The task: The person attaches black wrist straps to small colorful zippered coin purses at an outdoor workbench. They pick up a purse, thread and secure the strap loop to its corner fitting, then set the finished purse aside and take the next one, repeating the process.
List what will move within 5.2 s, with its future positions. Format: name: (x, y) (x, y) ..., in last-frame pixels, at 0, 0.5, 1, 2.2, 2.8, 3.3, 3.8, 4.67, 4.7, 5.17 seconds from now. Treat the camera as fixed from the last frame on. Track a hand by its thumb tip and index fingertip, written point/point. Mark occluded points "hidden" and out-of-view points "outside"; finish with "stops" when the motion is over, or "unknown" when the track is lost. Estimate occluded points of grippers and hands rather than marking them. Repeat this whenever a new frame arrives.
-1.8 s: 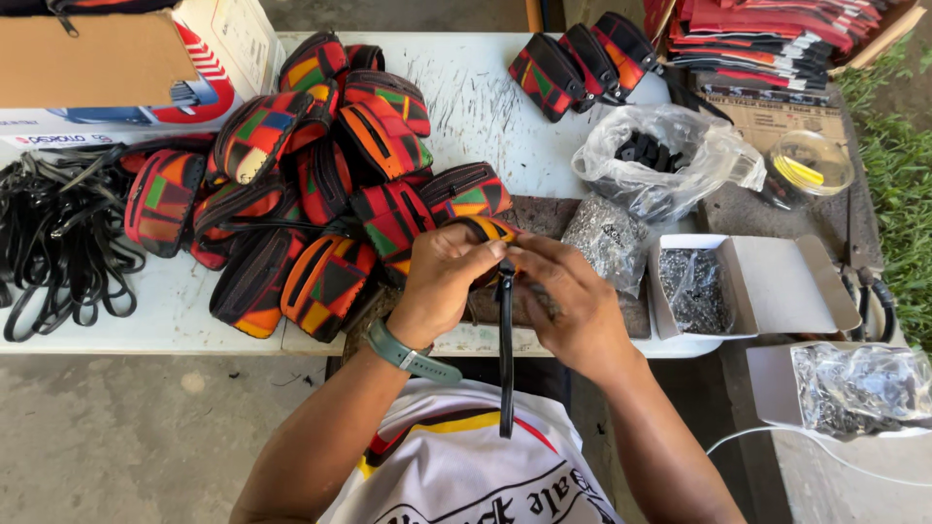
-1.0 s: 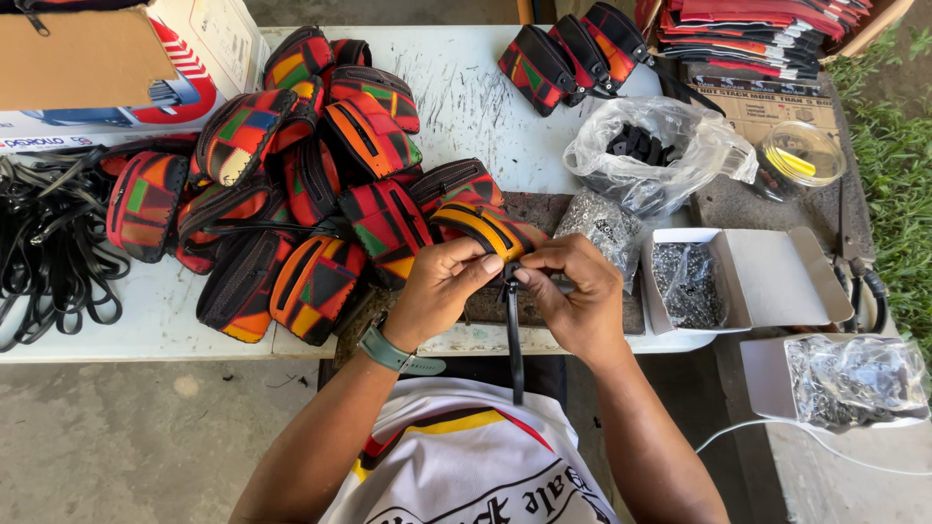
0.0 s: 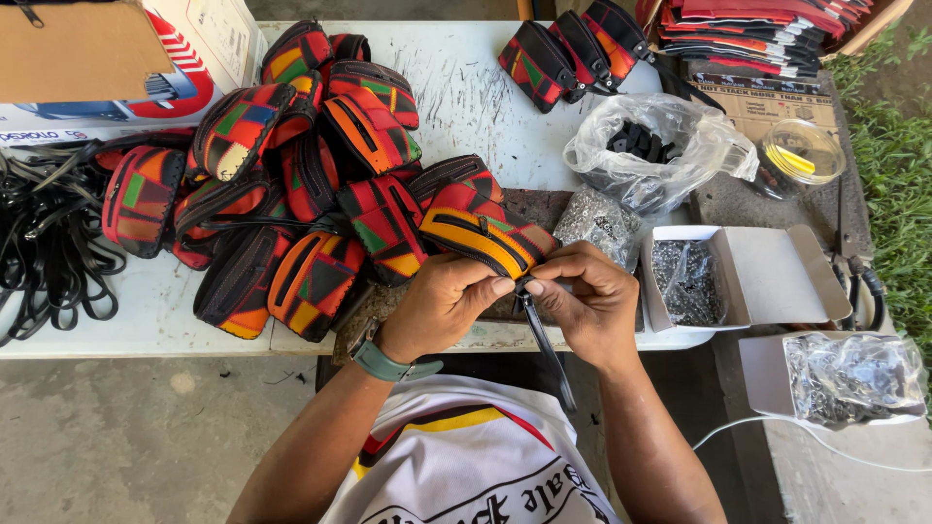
patterned coin purse with yellow band: (478, 239) (492, 228) (492, 221) (404, 389) (397, 382) (391, 376) (391, 371) (403, 367) (404, 367) (409, 360)
black wrist strap: (546, 349) (516, 363) (501, 352) (339, 392) (360, 414) (357, 424) (353, 423) (367, 437) (367, 436) (377, 441)
hammer: hidden hidden hidden (512, 282) (512, 282) (512, 282) (512, 282) (512, 282) (512, 282) (503, 251)
metal rivet punch: hidden hidden hidden (334, 305) (334, 305) (334, 305) (347, 288) (351, 356) (352, 355) (365, 357)
left hand: (515, 286)/(519, 270) (512, 254)/(514, 255) (510, 241)/(502, 251) (419, 372)/(403, 370) (397, 343)/(393, 339) (380, 309)/(367, 315) (372, 298)/(357, 290) (398, 352)/(392, 329) (398, 351)/(392, 328) (401, 350)/(401, 328)
right hand: (529, 287)/(535, 276) (534, 281)/(532, 264) (525, 281)/(527, 256) (430, 416)/(400, 396) (413, 398)/(411, 372) (422, 380)/(420, 370) (414, 387)/(425, 375) (441, 366)/(449, 334) (453, 351)/(459, 315) (524, 269)/(537, 252)

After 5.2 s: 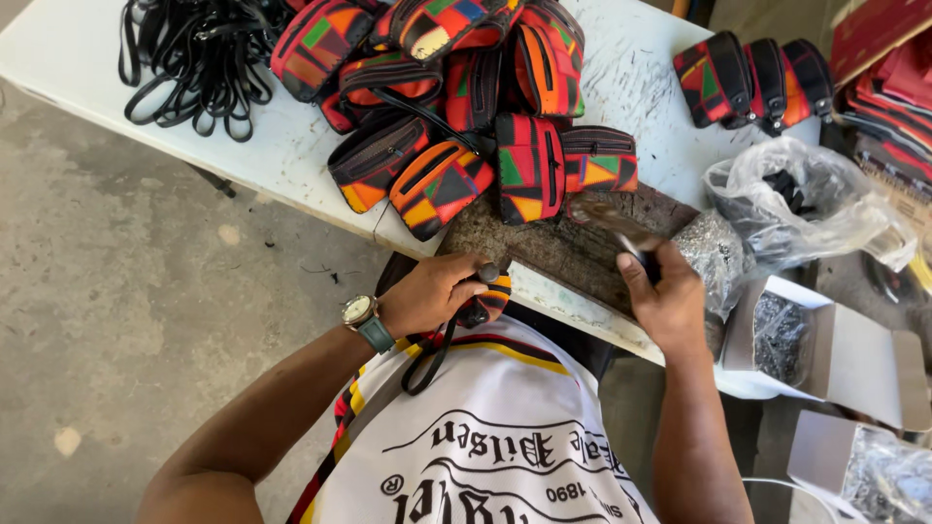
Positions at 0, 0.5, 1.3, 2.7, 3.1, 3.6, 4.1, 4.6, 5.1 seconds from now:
patterned coin purse with yellow band: (485, 298) (488, 301) (484, 298) (497, 328) (499, 331) (599, 311) (592, 303) (595, 306) (604, 236)
black wrist strap: (428, 357) (431, 362) (478, 366) (588, 285) (611, 292) (592, 283) (598, 286) (581, 287) (617, 224)
hammer: (623, 236) (623, 240) (623, 249) (701, 234) stops
metal rivet punch: (488, 272) (489, 277) (491, 242) (541, 240) stops
left hand: (482, 286)/(489, 267) (481, 287)/(490, 268) (488, 261)/(480, 249) (510, 310)/(505, 304) (522, 313)/(522, 314) (605, 305)/(608, 301) (589, 307)/(585, 304) (580, 309)/(569, 306) (592, 270)/(588, 255)
right hand: (620, 263)/(640, 253) (809, 326)/(865, 310) (613, 291)/(637, 251) (617, 300)/(641, 262) (547, 336)/(572, 282) (630, 307)/(644, 292) (606, 314)/(625, 301) (653, 328)/(670, 317) (763, 339)/(759, 347)

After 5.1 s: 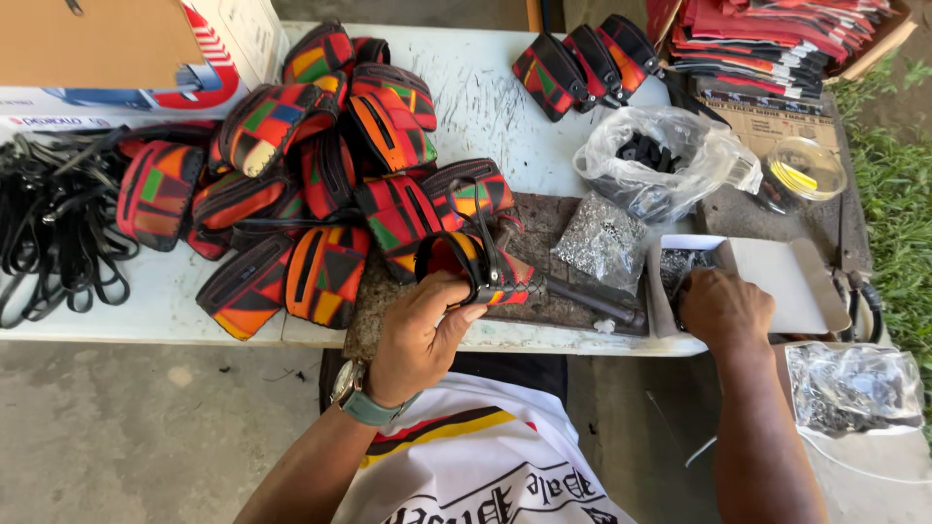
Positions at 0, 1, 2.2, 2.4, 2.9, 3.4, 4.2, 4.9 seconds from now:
patterned coin purse with yellow band: (478, 269) (539, 281) (519, 252) (510, 250) (505, 279) (490, 392) (396, 385) (398, 390)
black wrist strap: (485, 255) (530, 256) (529, 253) (529, 257) (535, 283) (506, 320) (454, 354) (439, 351)
metal rivet punch: (432, 289) (432, 289) (432, 289) (432, 289) (432, 289) (432, 289) (437, 274) (390, 344)
left hand: (479, 305)/(471, 292) (530, 274)/(531, 275) (524, 280)/(525, 275) (526, 283)/(524, 273) (529, 311)/(525, 303) (481, 358)/(484, 356) (433, 288)/(420, 288) (404, 355)/(404, 339)
right hand: (695, 286)/(697, 294) (702, 279)/(702, 268) (542, 282)/(588, 262) (540, 284)/(586, 265) (536, 301)/(561, 258) (531, 435)/(518, 383) (426, 400)/(426, 377) (423, 397)/(424, 377)

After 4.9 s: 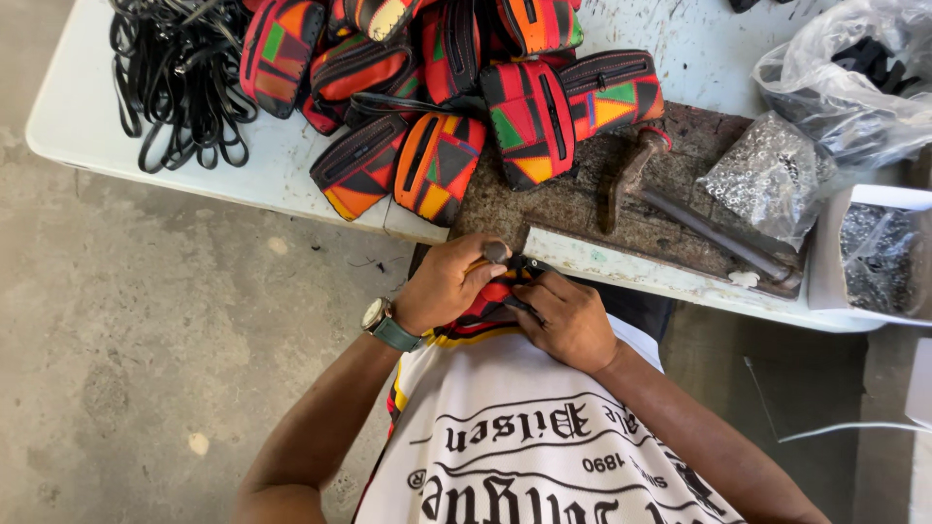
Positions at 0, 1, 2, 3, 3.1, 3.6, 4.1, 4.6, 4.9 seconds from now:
patterned coin purse with yellow band: (488, 301) (507, 289) (507, 291) (623, 226) (623, 214) (578, 204) (596, 223) outside (740, 24)
black wrist strap: (536, 271) (553, 288) (556, 282) (742, 190) (778, 172) (708, 200) (729, 161) outside outside
hammer: (681, 215) outside (639, 197) hidden hidden hidden hidden (697, 207) (697, 207)
metal rivet punch: (495, 253) (507, 254) hidden (486, 174) hidden hidden hidden hidden (476, 166)
left hand: (500, 267)/(502, 251) (509, 267)/(516, 247) (502, 243)/(492, 237) (511, 181)/(492, 166) (526, 191)/(526, 160) (547, 212)/(546, 154) (561, 212)/(552, 178) outside (684, 23)/outside
right hand: (511, 312)/(515, 293) (893, 229)/outside (662, 225)/(666, 185) (662, 286)/(683, 255) (656, 274)/(679, 247) (711, 196)/(686, 175) (722, 153)/(720, 134) (761, 199)/(788, 157) (741, 146)/(831, 61)

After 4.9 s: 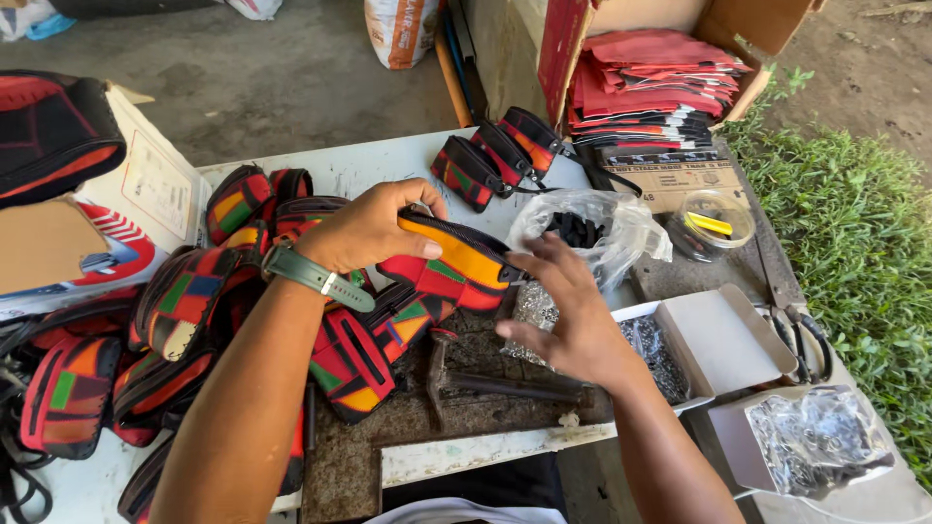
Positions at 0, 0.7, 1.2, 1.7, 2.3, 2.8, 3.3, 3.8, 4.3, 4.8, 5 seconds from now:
patterned coin purse with yellow band: (454, 262) (446, 183) (438, 189) stops
black wrist strap: (443, 136) (493, 202) (500, 237) (496, 253) stops
patterned coin purse with orange band: (315, 264) (315, 264) (324, 255) (437, 301) (413, 355) (440, 385) (435, 372) (460, 363) (468, 361) (464, 360) (472, 361)
left hand: (431, 254)/(434, 224) (287, 273)/(263, 246) (333, 268)/(301, 273) (400, 335)/(389, 322) (352, 328)/(358, 326) (456, 367)/(433, 352) (444, 347)/(422, 336) (464, 344)/(437, 329) (480, 348)/(449, 334) (477, 372)/(450, 335) (481, 370)/(456, 334)
right hand: (507, 326)/(527, 261) (463, 202)/(478, 178) (528, 268)/(533, 250) (487, 314)/(490, 254) (489, 402)/(487, 346) (547, 315)/(551, 308) (556, 305)/(559, 297) (489, 359)/(501, 348) (503, 377)/(528, 348) (501, 369)/(528, 349) (493, 372)/(514, 360)

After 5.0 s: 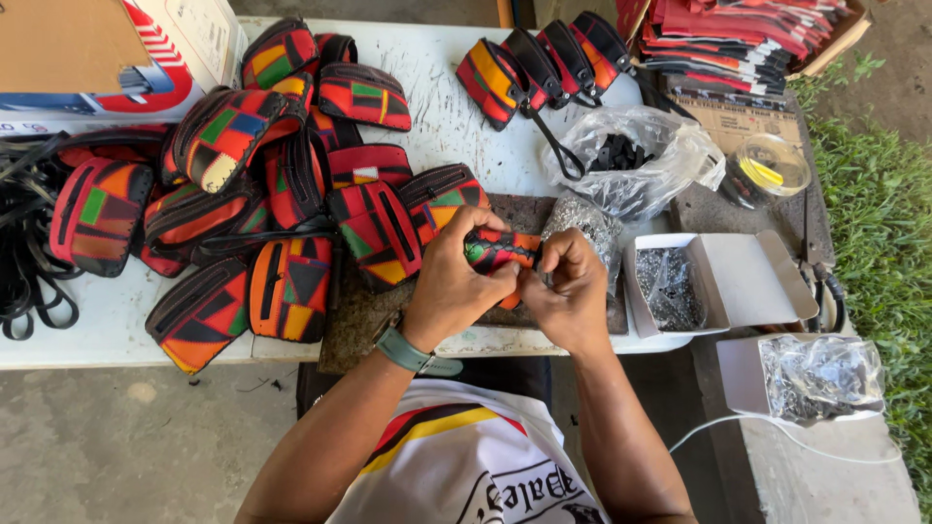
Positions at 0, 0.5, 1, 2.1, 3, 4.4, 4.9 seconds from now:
patterned coin purse with orange band: (504, 256) (456, 263) (458, 277) (470, 266) (482, 287) (516, 171) (497, 176)
left hand: (513, 263)/(496, 223) (464, 261)/(455, 231) (474, 268)/(454, 243) (476, 272)/(454, 242) (486, 301)/(471, 274) (272, 225)/(261, 216) (216, 229)/(212, 224)
right hand: (519, 272)/(545, 263) (572, 236)/(573, 233) (576, 239)/(583, 236) (507, 273)/(530, 253) (516, 289)/(544, 278) (549, 188)/(557, 165) (412, 234)/(408, 212)

